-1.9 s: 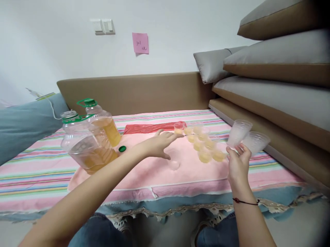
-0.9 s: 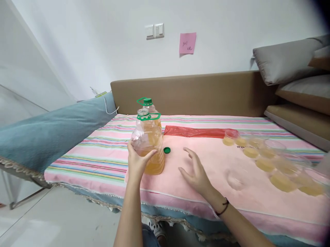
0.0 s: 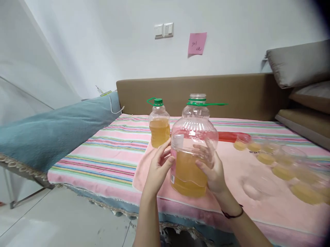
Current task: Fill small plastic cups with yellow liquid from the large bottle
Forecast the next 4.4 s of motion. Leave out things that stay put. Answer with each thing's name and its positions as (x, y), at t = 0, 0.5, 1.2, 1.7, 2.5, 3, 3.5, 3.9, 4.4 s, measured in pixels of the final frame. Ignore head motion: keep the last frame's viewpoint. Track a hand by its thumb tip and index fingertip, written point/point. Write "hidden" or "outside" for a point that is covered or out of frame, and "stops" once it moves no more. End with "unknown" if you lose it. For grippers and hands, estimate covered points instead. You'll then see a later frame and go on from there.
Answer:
large uncapped plastic bottle with green handle: (193, 151) outside outside outside outside outside outside outside outside
left hand: (175, 155)/(172, 139) outside/(295, 192) outside outside outside outside outside outside outside
right hand: (194, 159)/(200, 142) outside outside outside outside outside outside outside outside

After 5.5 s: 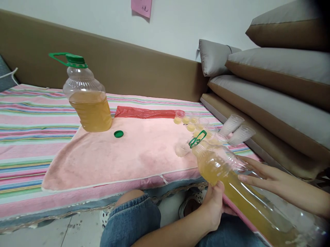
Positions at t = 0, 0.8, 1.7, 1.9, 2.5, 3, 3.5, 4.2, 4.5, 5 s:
large uncapped plastic bottle with green handle: (247, 192) (248, 191) (247, 191) (247, 191) (242, 190) (200, 174) (118, 151) (85, 142) (85, 139) (82, 134)
left hand: (219, 181)/(227, 179) (218, 181)/(227, 178) (218, 179)/(227, 178) (218, 180)/(227, 177) (214, 172)/(221, 167) (190, 194)/(186, 154) (99, 174)/(104, 142) (70, 154)/(61, 130) (94, 153)/(65, 138) (97, 155)/(78, 144)
right hand: (240, 177)/(231, 161) (237, 174)/(231, 159) (237, 173)/(231, 158) (237, 174)/(230, 159) (233, 167)/(230, 152) (206, 188)/(213, 150) (116, 173)/(132, 135) (81, 157)/(106, 122) (143, 147)/(154, 119) (198, 152)/(200, 140)

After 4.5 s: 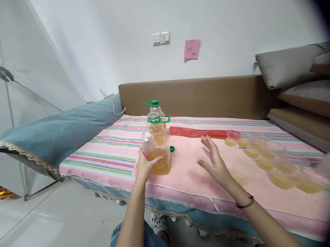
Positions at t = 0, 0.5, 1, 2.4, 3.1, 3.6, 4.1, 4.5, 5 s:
small clear plastic cup: (239, 177) (239, 177) (239, 177) (235, 142) (237, 140) (237, 143) stops
left hand: (162, 156)/(148, 144) (163, 158)/(153, 149) unknown
right hand: (197, 159)/(206, 137) (265, 181)/(269, 166) (255, 183)/(250, 175) (253, 184)/(247, 174) (261, 181)/(256, 173) outside outside outside outside

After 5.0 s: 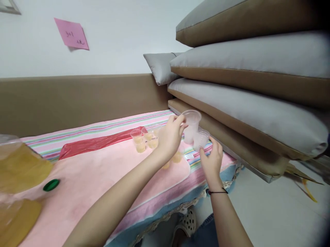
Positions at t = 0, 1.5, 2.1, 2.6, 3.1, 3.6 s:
large uncapped plastic bottle with green handle: (15, 221) (15, 221) outside outside (72, 206) (167, 224)
small clear plastic cup: (191, 123) (119, 194) stops
left hand: (185, 125)/(186, 125) outside outside outside outside/(1, 217) outside/(119, 219)
right hand: (203, 148)/(208, 137) (105, 201)/(109, 178) outside/(21, 205) outside outside/(64, 192) outside/(161, 202)

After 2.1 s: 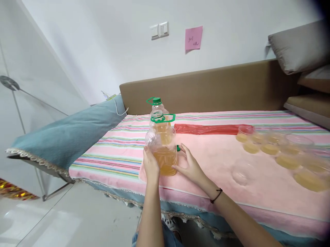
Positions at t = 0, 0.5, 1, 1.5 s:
large uncapped plastic bottle with green handle: (162, 145) (164, 146) (228, 159) outside
left hand: (144, 147)/(153, 142) (142, 148)/(156, 146) (200, 177)/(199, 145) outside/(307, 196)
right hand: (173, 165)/(181, 144) (161, 160)/(171, 139) (230, 174)/(241, 147) outside

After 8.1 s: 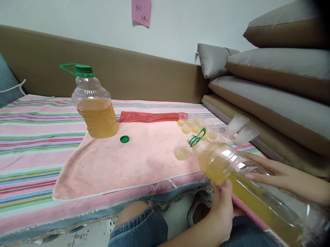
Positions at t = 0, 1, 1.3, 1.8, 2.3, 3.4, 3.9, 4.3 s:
large uncapped plastic bottle with green handle: (250, 191) (168, 161) (122, 146) (94, 141) (93, 135) stops
small clear plastic cup: (183, 150) (183, 150) (183, 150) (183, 150) (183, 150) (190, 146) (195, 133) (196, 131)
left hand: (224, 179)/(226, 172) (157, 189)/(143, 151) (98, 162)/(97, 144) (72, 149)/(69, 134) (69, 149)/(52, 144) (194, 146)/(181, 132) (200, 135)/(188, 124) (199, 135)/(189, 123)
right hand: (243, 171)/(233, 152) (175, 182)/(186, 140) (123, 165)/(143, 131) (96, 158)/(118, 126) (202, 153)/(198, 143) (201, 171)/(199, 171) (200, 173)/(199, 171) (202, 169)/(201, 168)

